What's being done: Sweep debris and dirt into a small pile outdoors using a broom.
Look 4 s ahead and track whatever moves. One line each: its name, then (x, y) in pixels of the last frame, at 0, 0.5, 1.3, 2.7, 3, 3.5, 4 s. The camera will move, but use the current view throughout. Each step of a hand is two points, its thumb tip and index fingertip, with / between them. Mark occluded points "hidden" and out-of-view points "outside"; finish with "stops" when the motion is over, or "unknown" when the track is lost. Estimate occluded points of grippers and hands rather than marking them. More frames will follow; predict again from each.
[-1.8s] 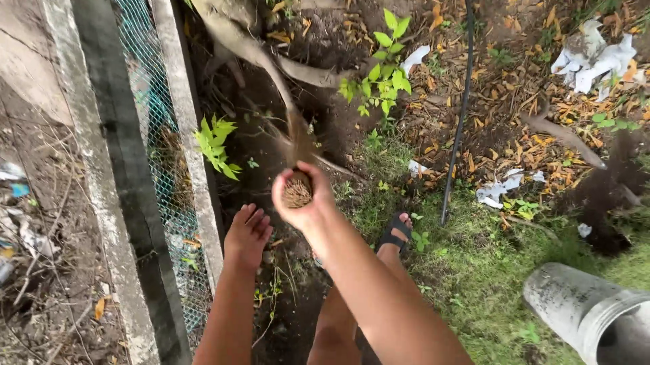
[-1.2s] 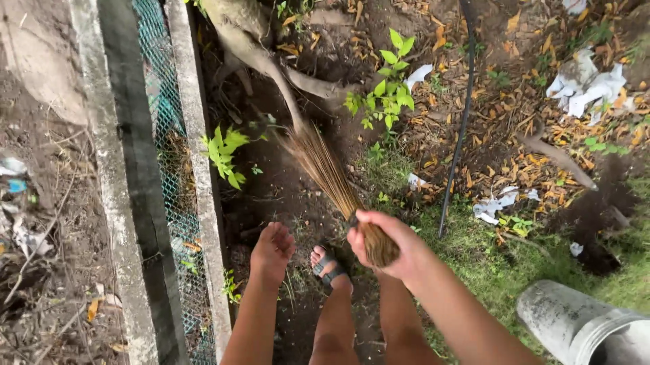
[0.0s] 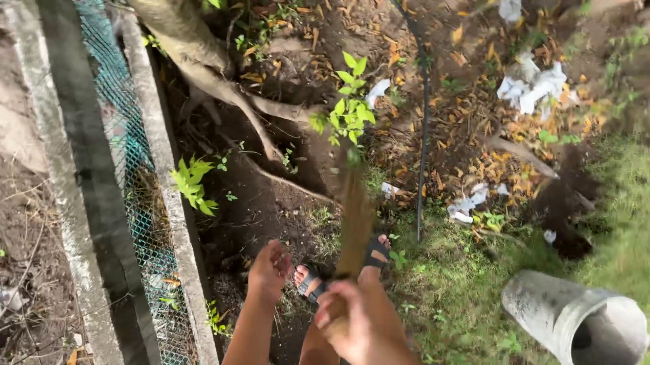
stick broom: (351, 238) (322, 238) (349, 157) (325, 44) outside outside outside
left hand: (270, 244)/(279, 244) (270, 237)/(276, 237) (289, 212)/(292, 212) (250, 103)/(257, 108) (245, 76)/(253, 82) (246, 63)/(256, 70) (244, 68)/(253, 75)
right hand: (336, 284)/(351, 276) (306, 285)/(308, 291) (349, 182)/(350, 187) (284, 81)/(285, 89) (285, 29)/(285, 38) outside/(271, 9) outside

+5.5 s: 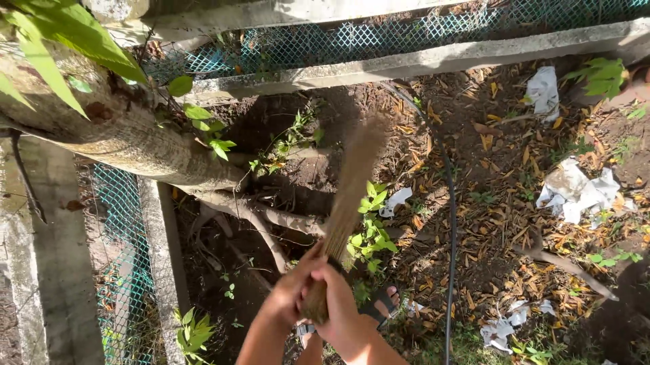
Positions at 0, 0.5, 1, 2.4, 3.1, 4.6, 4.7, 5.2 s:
stick broom: (343, 218) (328, 248) (378, 222) (367, 150) (406, 138) (359, 263) (351, 265) (326, 265)
small white paper scrap: (396, 201) (396, 201) (396, 201) (396, 201) (396, 201) (514, 183) (570, 196) (552, 234)
left hand: (325, 254)/(322, 244) (307, 292)/(304, 280) (328, 284)/(333, 271) (371, 185)/(363, 178) (322, 181)/(319, 177) (323, 232)/(325, 229) (320, 233)/(322, 234) (322, 246)/(322, 248)
right hand: (315, 270)/(311, 272) (308, 304)/(306, 306) (319, 302)/(318, 303) (375, 189)/(371, 192) (385, 141)/(382, 145) (316, 332)/(317, 335) (353, 330)/(343, 330) (332, 297)/(328, 302)

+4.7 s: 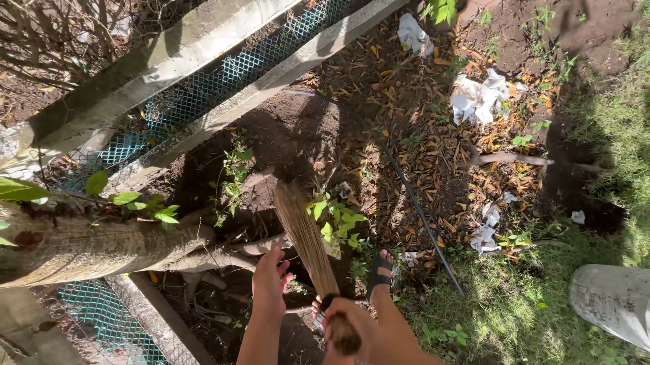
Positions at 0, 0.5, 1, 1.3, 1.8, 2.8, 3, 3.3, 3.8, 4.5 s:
stick broom: (313, 259) (291, 271) (376, 213) (382, 253) (410, 224) (454, 294) (448, 294) (444, 306) (491, 340) (487, 294)
small white paper scrap: (462, 105) (481, 140) stops
left hand: (273, 250)/(279, 249) (282, 259)/(286, 260) (302, 275)/(304, 269) (326, 256)/(323, 254) (334, 252)/(334, 249) (383, 264)/(381, 260) (399, 257)/(394, 257) (413, 258)/(409, 255) (461, 299)/(433, 287) (488, 319)/(483, 328)
right hand: (340, 308)/(334, 312) (309, 292)/(310, 298) (382, 275)/(381, 282) (397, 292)/(392, 296) (408, 261)/(409, 264) (450, 354)/(447, 360) (469, 338)/(462, 342) outside/(448, 364) outside (484, 325)/(480, 322)

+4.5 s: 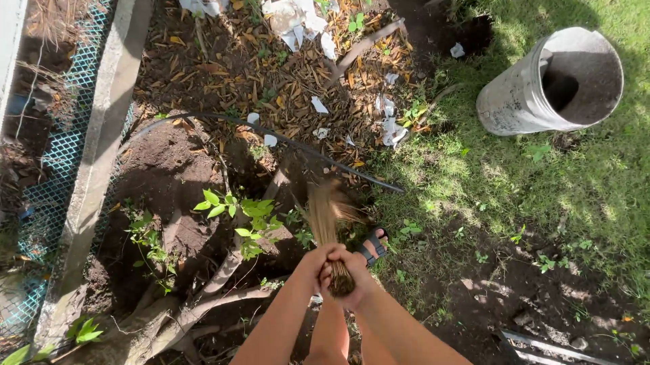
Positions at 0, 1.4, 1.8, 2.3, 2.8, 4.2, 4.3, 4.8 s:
stick broom: (328, 231) (337, 273) (348, 269) (373, 258) (364, 187) (372, 138) (371, 119) (405, 137)
pile of dry leaves and paper litter: (284, 66) (284, 66) (284, 66) (284, 66) (284, 66) (318, 36) (320, 34) (330, 19)
small white paper scrap: (328, 47) (328, 47) (328, 47) (328, 47) (328, 47) (328, 47) (356, 19) (327, 64)
left hand: (341, 249)/(339, 261) (330, 288)/(324, 300) (348, 307)/(342, 317) (385, 311)/(381, 311) (414, 240)/(399, 238) (380, 155)/(375, 166) (388, 156)/(381, 167) (416, 169)/(407, 178)
right hand: (333, 261)/(332, 259) (319, 297)/(316, 300) (340, 326)/(331, 320) (377, 332)/(375, 313) (420, 256)/(412, 265) (378, 158)/(376, 163) (384, 165)/(380, 173) (409, 176)/(403, 179)

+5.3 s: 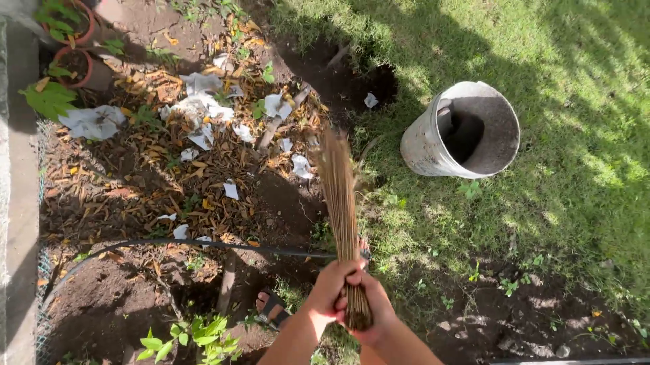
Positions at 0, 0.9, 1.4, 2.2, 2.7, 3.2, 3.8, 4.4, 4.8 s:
stick broom: (343, 223) (259, 273) (272, 248) (310, 291) (292, 280) (261, 253) (162, 252) (145, 228) (141, 335)
pile of dry leaves and paper litter: (208, 152) (177, 161) (175, 166) (175, 160) (178, 166) (157, 173) stops
left hand: (356, 260)/(357, 265) (296, 298)/(300, 304) (310, 245)/(316, 250) (338, 276)/(335, 281) (331, 283)/(314, 290) (283, 294)/(279, 266) (176, 242)/(197, 257) (162, 222)/(182, 223) (146, 320)/(171, 315)
right hand: (349, 279)/(344, 283) (295, 316)/(298, 327) (311, 254)/(310, 263) (343, 281)/(343, 290) (330, 286)/(329, 295) (275, 287)/(267, 324) (165, 246)/(165, 274) (134, 224)/(145, 240) (133, 341)/(153, 353)

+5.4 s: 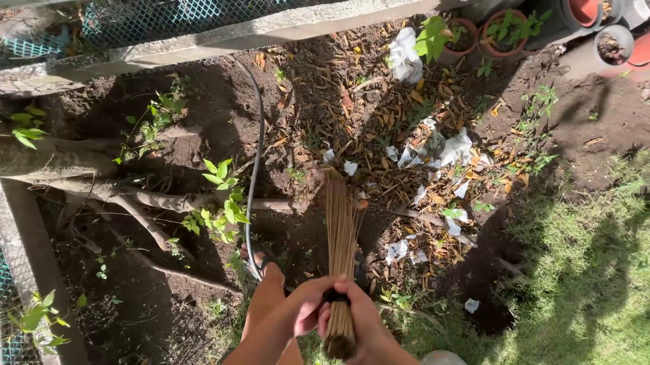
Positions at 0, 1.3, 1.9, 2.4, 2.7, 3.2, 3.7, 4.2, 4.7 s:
stick broom: (341, 259) (341, 273) (363, 266) (329, 184) (331, 234) (410, 227) (336, 197) (331, 212) (403, 202)
pile of dry leaves and paper litter: (396, 142) (393, 146) (398, 144) (403, 149) (412, 147) (416, 142) (434, 158) (451, 162) (459, 172)
left hand: (338, 275)/(342, 288) (333, 288)/(341, 294) (360, 275)/(367, 282) (341, 206)/(337, 202) (333, 252)/(336, 243) (414, 254)/(413, 256) (339, 210)/(342, 208) (325, 230)/(323, 220) (389, 218)/(392, 215)
right hand: (338, 285)/(331, 293) (329, 295)/(318, 308) (361, 274)/(351, 285) (347, 211)/(338, 220) (336, 264)/(328, 276) (416, 262)/(406, 269) (347, 219)/(337, 231) (327, 239)/(313, 254) (388, 223)/(377, 231)

